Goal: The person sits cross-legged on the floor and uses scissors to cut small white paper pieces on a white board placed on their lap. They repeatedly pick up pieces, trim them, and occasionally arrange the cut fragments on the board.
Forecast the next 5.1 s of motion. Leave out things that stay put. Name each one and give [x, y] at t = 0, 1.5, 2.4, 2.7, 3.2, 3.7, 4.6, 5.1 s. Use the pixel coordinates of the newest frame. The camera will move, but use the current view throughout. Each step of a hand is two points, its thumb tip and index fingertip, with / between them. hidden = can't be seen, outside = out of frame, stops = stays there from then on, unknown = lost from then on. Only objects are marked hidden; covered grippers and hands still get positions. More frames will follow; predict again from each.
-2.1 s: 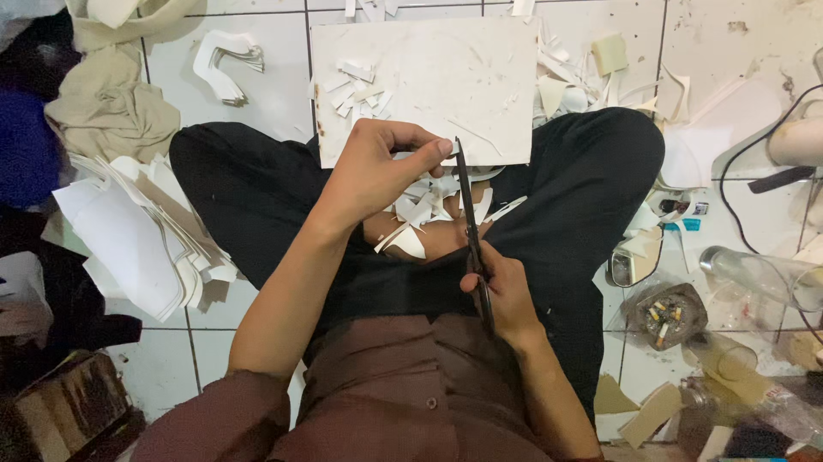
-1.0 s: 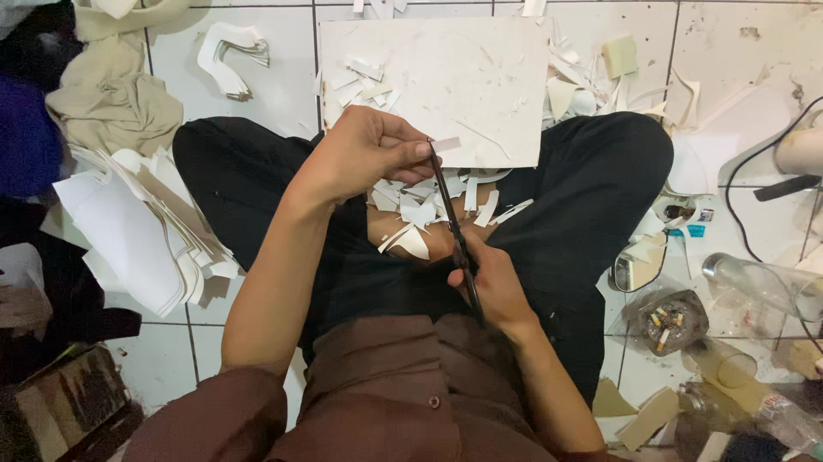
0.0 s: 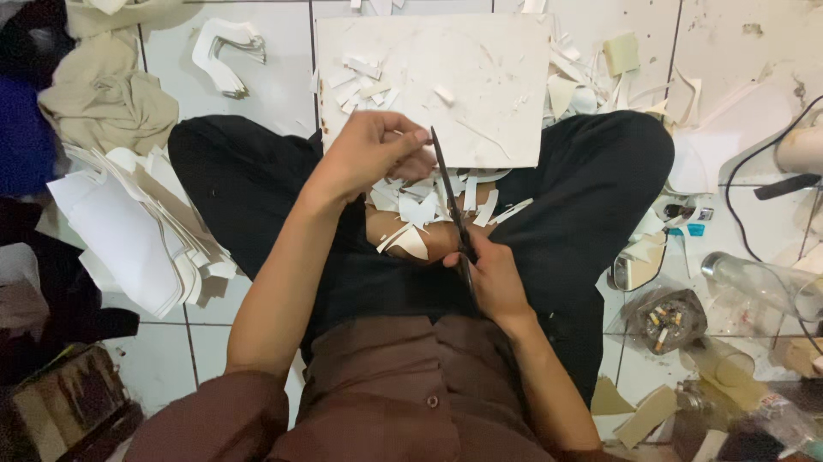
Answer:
large black scissors: [458, 225] [558, 141] [483, 232] [498, 228] [523, 220] [521, 222] [522, 220] [513, 217]
short white paper strip: [423, 139] [455, 171] [470, 150] [489, 146] [396, 127] hidden hidden hidden
small white paper piece: [445, 95] [445, 95] [445, 95] [445, 95] [445, 95] [445, 95] [434, 129] hidden
left hand: [426, 137]/[431, 140] [401, 142]/[440, 150] [461, 150]/[468, 152] [489, 144]/[490, 149] [389, 137]/[404, 124] [450, 140]/[443, 132] [453, 136]/[438, 124] [364, 100]/[363, 96]
right hand: [438, 256]/[455, 256] [474, 184]/[488, 180] [471, 276]/[472, 264] [480, 268]/[488, 267] [516, 238]/[494, 262] [512, 244]/[490, 258] [514, 233]/[492, 256] [502, 236]/[488, 253]

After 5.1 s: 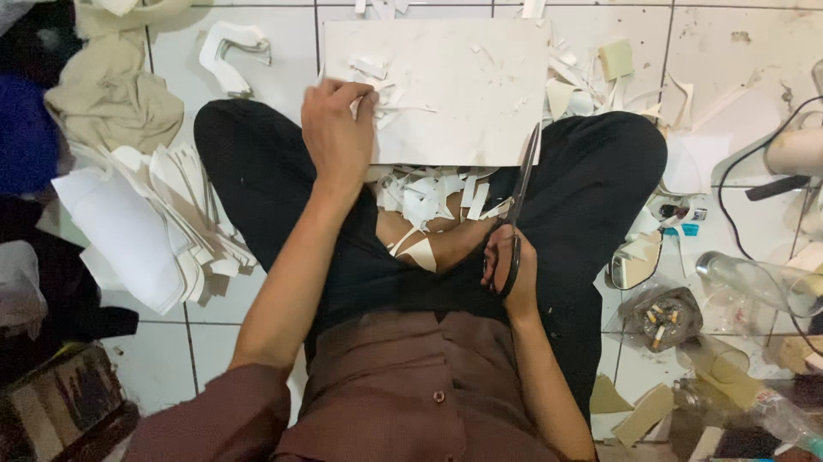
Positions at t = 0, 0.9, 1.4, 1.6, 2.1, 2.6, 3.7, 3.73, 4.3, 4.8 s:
large black scissors: [516, 212] [560, 219] [545, 216] [498, 224] [492, 228] [534, 198] [470, 230] [469, 230] [473, 228] [480, 227]
long white paper strip: [468, 191] [467, 186] [449, 199] [444, 177] [471, 157] [454, 192] [462, 101] [464, 101] [467, 109] [476, 137]
left hand: [371, 96]/[371, 92] [465, 208]/[455, 185] [442, 201]/[448, 199] [427, 177]/[438, 170] [455, 154]/[467, 155] [472, 182]/[477, 129] [459, 150]/[453, 102] [460, 150]/[454, 102] [468, 159]/[460, 110] [473, 163]/[465, 119]
right hand: [505, 231]/[491, 248] [557, 241]/[513, 241] [532, 234]/[501, 238] [478, 256]/[472, 249] [478, 267]/[480, 249] [495, 239]/[480, 252] [455, 273]/[446, 256] [455, 275]/[446, 255] [461, 275]/[456, 266] [461, 277]/[456, 262]

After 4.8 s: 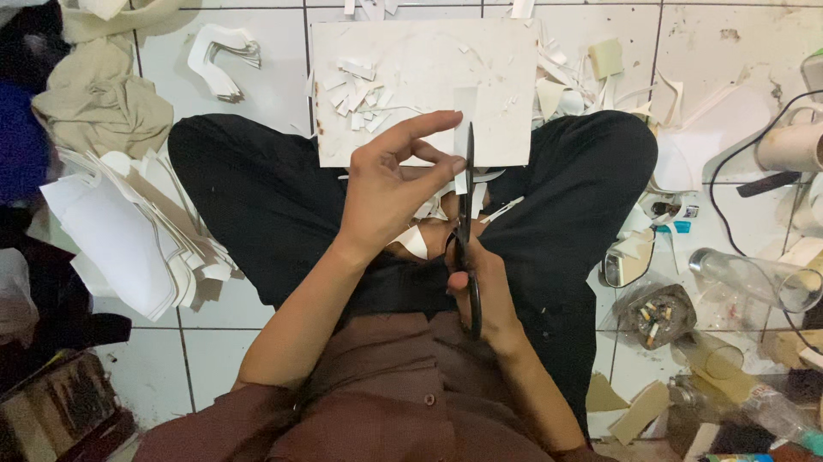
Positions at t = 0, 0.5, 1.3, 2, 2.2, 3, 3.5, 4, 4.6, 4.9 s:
large black scissors: [468, 228] [466, 229] [476, 225] [486, 150] [423, 222] [398, 207] [487, 150] [495, 133] [456, 197] [436, 220]
long white paper strip: [462, 139] [458, 144] [471, 173] [375, 138] [350, 130] [338, 133] [409, 205] [410, 205] [387, 160] [399, 139]
left hand: [459, 164]/[450, 121] [459, 149]/[450, 99] [470, 172]/[464, 115] [374, 143]/[383, 140] [359, 130]/[368, 129] [354, 130]/[360, 133] [418, 215]/[415, 227] [419, 221]/[417, 226] [395, 161]/[401, 137] [391, 140]/[395, 134]
right hand: [449, 279]/[446, 264] [448, 284]/[450, 274] [450, 257]/[457, 272] [470, 190]/[449, 176] [412, 261]/[407, 252] [385, 240]/[408, 252] [426, 206]/[442, 195] [430, 201]/[451, 190] [425, 233]/[434, 240] [423, 266]/[437, 260]

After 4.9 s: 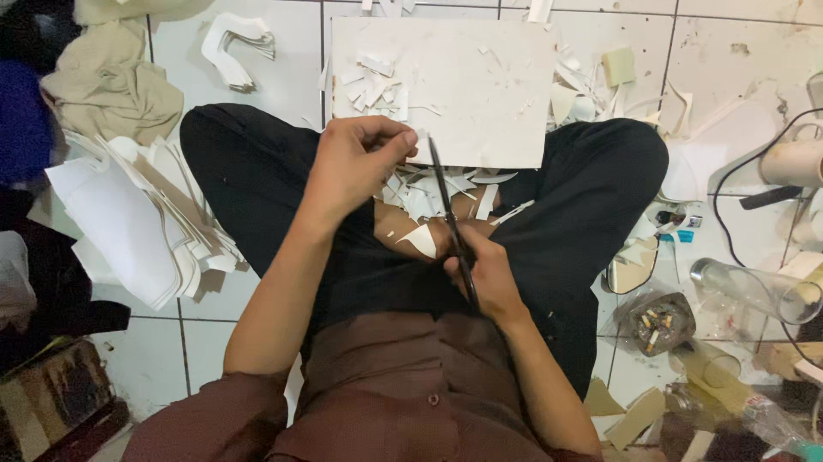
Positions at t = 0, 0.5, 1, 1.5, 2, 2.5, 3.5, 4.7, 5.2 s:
large black scissors: [450, 218] [435, 208] [473, 207] [500, 213] [566, 224] [559, 223] [570, 166] [476, 246] [479, 244]
long white paper strip: [419, 136] [396, 133] [391, 123] hidden hidden hidden hidden hidden hidden
curved white paper strip: [486, 201] [486, 201] [486, 201] [486, 201] [481, 202] [476, 203] [480, 182] [478, 152] [481, 150]
left hand: [411, 137]/[415, 131] [401, 140]/[400, 140] [388, 103]/[402, 118] [359, 96]/[341, 88] [477, 221]/[486, 196] [478, 212]/[471, 191] [468, 197]/[452, 185] [468, 177]/[471, 132] [470, 177]/[473, 132]
right hand: [437, 264]/[449, 259] [427, 250]/[445, 248] [459, 237]/[464, 257] [490, 242]/[487, 261] [565, 251]/[519, 260] [555, 242]/[512, 256] [485, 199]/[516, 201] [473, 312]/[447, 263] [473, 301]/[450, 268]

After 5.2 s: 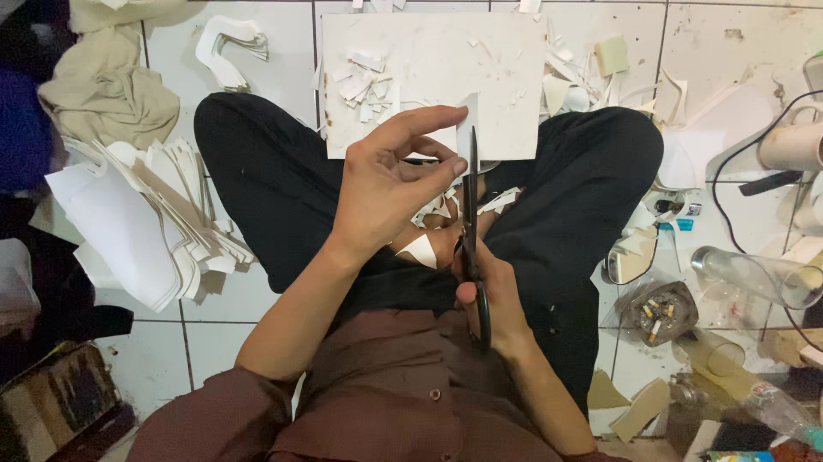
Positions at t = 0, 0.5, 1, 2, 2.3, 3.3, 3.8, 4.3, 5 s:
large black scissors: [472, 234] [469, 232] [482, 226] [484, 239] [486, 233] [471, 225] [471, 226] [477, 211] [482, 206]
curved white paper strip: [467, 135] [461, 136] [485, 158] [458, 158] [461, 152] [436, 119] [446, 126] [424, 76] [462, 111]
left hand: [459, 164]/[460, 118] [456, 152]/[453, 110] [474, 179]/[474, 139] [452, 165]/[455, 167] [458, 154]/[457, 155] [442, 115]/[444, 100] [445, 124]/[455, 107] [415, 77]/[424, 74] [454, 112]/[454, 113]
right hand: [466, 289]/[444, 259] [452, 282]/[447, 260] [467, 285]/[458, 274] [475, 293]/[491, 278] [478, 275]/[493, 278] [454, 261]/[465, 267] [457, 246]/[453, 251] [468, 256]/[465, 247] [468, 258]/[476, 244]

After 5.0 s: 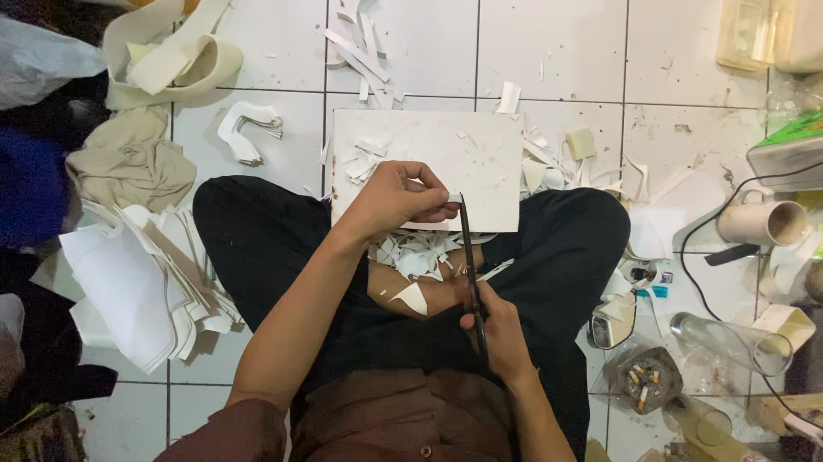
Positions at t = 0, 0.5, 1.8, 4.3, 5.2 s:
large black scissors: [472, 276] [481, 272] [466, 269] [507, 254] [514, 263]
left hand: [447, 198]/[447, 197] [465, 193]/[464, 193] [429, 204]/[445, 191] unknown
right hand: [460, 324]/[467, 310] [457, 307]/[473, 313] [451, 305]/[462, 302] [500, 270]/[485, 294] [508, 273]/[486, 293]

